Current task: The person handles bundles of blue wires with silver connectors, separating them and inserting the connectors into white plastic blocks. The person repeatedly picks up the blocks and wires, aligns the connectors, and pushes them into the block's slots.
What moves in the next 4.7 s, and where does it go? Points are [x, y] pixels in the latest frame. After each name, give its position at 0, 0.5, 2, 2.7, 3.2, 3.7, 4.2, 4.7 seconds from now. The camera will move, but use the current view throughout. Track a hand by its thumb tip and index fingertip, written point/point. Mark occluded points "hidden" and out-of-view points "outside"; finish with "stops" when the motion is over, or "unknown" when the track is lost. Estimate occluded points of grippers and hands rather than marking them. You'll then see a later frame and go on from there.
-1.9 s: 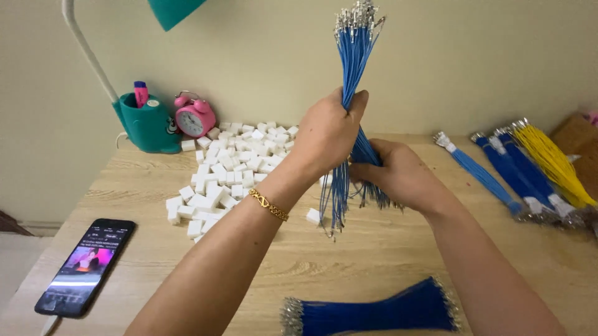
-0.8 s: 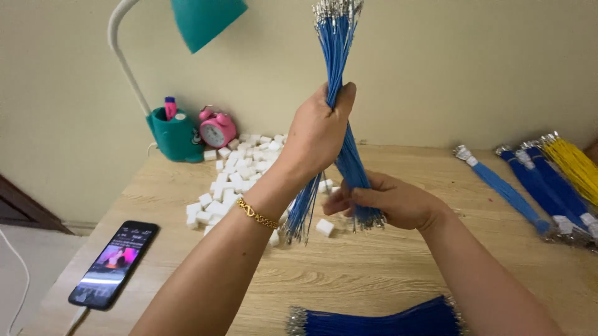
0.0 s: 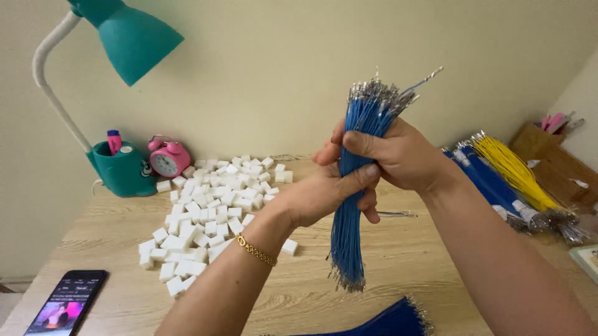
bundle of light blue wires: [353, 182] [359, 161] [353, 196] [352, 185] [362, 188] [357, 187] [352, 189] [342, 190]
left hand: [381, 169]/[373, 191] [338, 213]/[301, 140] [384, 154]/[403, 155] [379, 144]/[397, 141] [393, 153]/[378, 183] [385, 149]/[372, 181] [378, 153]/[373, 174] [369, 146]/[364, 166]
right hand: [341, 143]/[330, 147] [340, 125]/[338, 129] [417, 29]/[361, 50] [416, 95]/[404, 97] [403, 90]/[400, 107] [401, 100]/[395, 109] [404, 72]/[404, 75] [360, 131]/[354, 109]

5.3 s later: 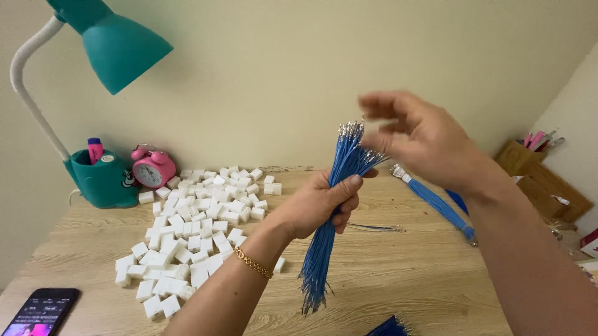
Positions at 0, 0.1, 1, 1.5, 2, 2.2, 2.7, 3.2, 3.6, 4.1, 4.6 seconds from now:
left hand: [359, 176]/[378, 178] [360, 175]/[380, 177] [360, 167]/[386, 181] [348, 155]/[344, 191] [345, 167]/[355, 195] [341, 166]/[352, 201] [342, 169]/[350, 199] [362, 181]/[376, 200] [358, 176]/[366, 204] [356, 180]/[366, 195] [357, 180]/[365, 198]
right hand: [366, 140]/[361, 102] [379, 107]/[369, 73] [377, 126]/[358, 120] [441, 149]/[355, 140] [358, 167]/[331, 171] [358, 169]/[336, 171] [348, 175]/[332, 169] [351, 141]/[350, 145] [363, 139]/[361, 139] [371, 146]/[367, 142] [369, 142]/[364, 145]

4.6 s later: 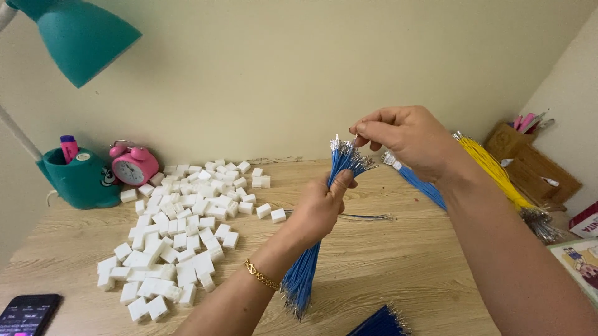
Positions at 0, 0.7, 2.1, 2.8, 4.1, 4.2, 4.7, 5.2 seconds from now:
bundle of light blue wires: [321, 219] [326, 216] [349, 204] [314, 286] [306, 285] [307, 285] [308, 290] [308, 290]
left hand: [346, 169]/[355, 187] [357, 163]/[362, 186] [318, 252]/[317, 244] [258, 299]/[274, 278] [261, 313]/[261, 277] [259, 315]/[261, 278] [242, 267]/[247, 247] [270, 266]/[276, 253]
right hand: [356, 129]/[352, 132] [364, 142]/[357, 138] [392, 178]/[395, 173] [366, 259]/[343, 262] outside outside [286, 276]/[285, 275] [268, 288]/[284, 284]

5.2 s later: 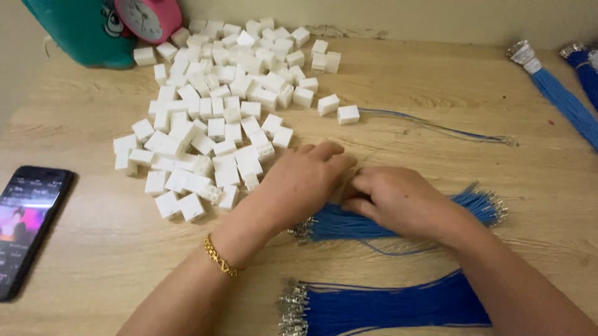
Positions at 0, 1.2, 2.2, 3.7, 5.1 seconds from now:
white plastic block: hidden [318, 156] [314, 149] [336, 123] [324, 133]
white plastic block with wires attached: [348, 115] [348, 115] [348, 115] [348, 115] [318, 116]
single light blue wire: hidden hidden [363, 152] [403, 75] [374, 76]
left hand: [341, 179]/[350, 163] [330, 172]/[326, 142] [321, 165]/[316, 142] [330, 123]/[340, 109] [321, 122]/[327, 125]
right hand: [339, 207]/[359, 204] [346, 203]/[359, 208] [374, 149]/[368, 154] [405, 78]/[403, 85] [381, 77]/[367, 79]

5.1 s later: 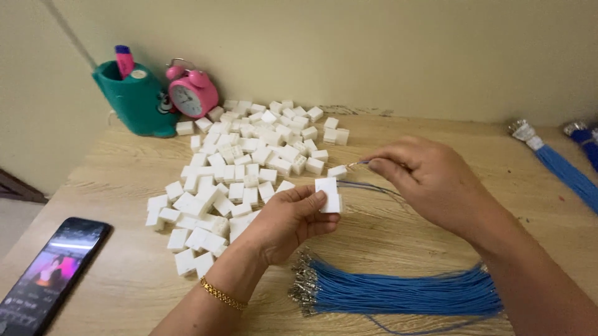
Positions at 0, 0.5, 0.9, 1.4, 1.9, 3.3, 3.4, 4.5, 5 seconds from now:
white plastic block: [329, 203] [320, 208] [320, 209] [322, 212] [324, 214] stops
white plastic block with wires attached: [325, 186] [315, 191] [315, 191] [317, 193] [321, 195] [325, 202] [324, 200] [327, 200] [325, 195]
single light blue wire: [368, 161] [351, 212] [352, 208] [351, 207] [351, 210] [346, 221] [346, 221] [343, 223] [387, 234]
left hand: [325, 194]/[332, 195] [313, 199]/[324, 203] [313, 200]/[324, 204] [315, 202]/[326, 203] [320, 203]/[329, 208] [325, 210]/[334, 211] [324, 209]/[333, 208] [324, 208]/[327, 203] [320, 208]/[327, 213]
right hand: [373, 163]/[363, 162] [355, 214]/[349, 224] [359, 208]/[352, 217] [361, 212]/[354, 206] [356, 215]/[354, 218] [353, 221]/[351, 225] [352, 222]/[350, 225] [352, 220]/[355, 222] outside

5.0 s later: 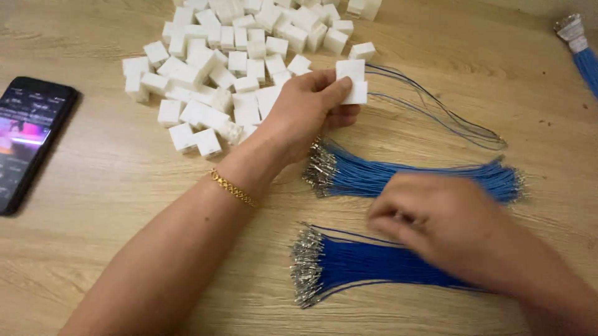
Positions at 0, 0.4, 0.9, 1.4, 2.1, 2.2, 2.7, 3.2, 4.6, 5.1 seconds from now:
single light blue wire: [425, 114] [425, 116] [428, 120] [401, 107] [381, 98] [382, 98] [383, 100] [378, 99] hidden hidden
single dark blue wire: [360, 235] [344, 227] [382, 163] [414, 67] [397, 82] [398, 81] [395, 81] [390, 80] [382, 83] [384, 81]
left hand: [349, 80]/[354, 89] [347, 79]/[355, 82] [347, 84]/[354, 87] [347, 80]/[352, 83] [344, 78]/[350, 81] [343, 77]/[349, 82] [347, 80]/[354, 83] [348, 79]/[358, 81] [349, 75]/[355, 76] [351, 74]/[358, 74]
right hand: [370, 222]/[374, 221] [342, 229]/[348, 230] [405, 179]/[379, 172] [425, 67]/[415, 79] [402, 80]/[403, 101] [403, 78]/[406, 102] [399, 79]/[401, 102] [394, 81]/[404, 103] [387, 78]/[385, 87] [389, 76]/[388, 90]

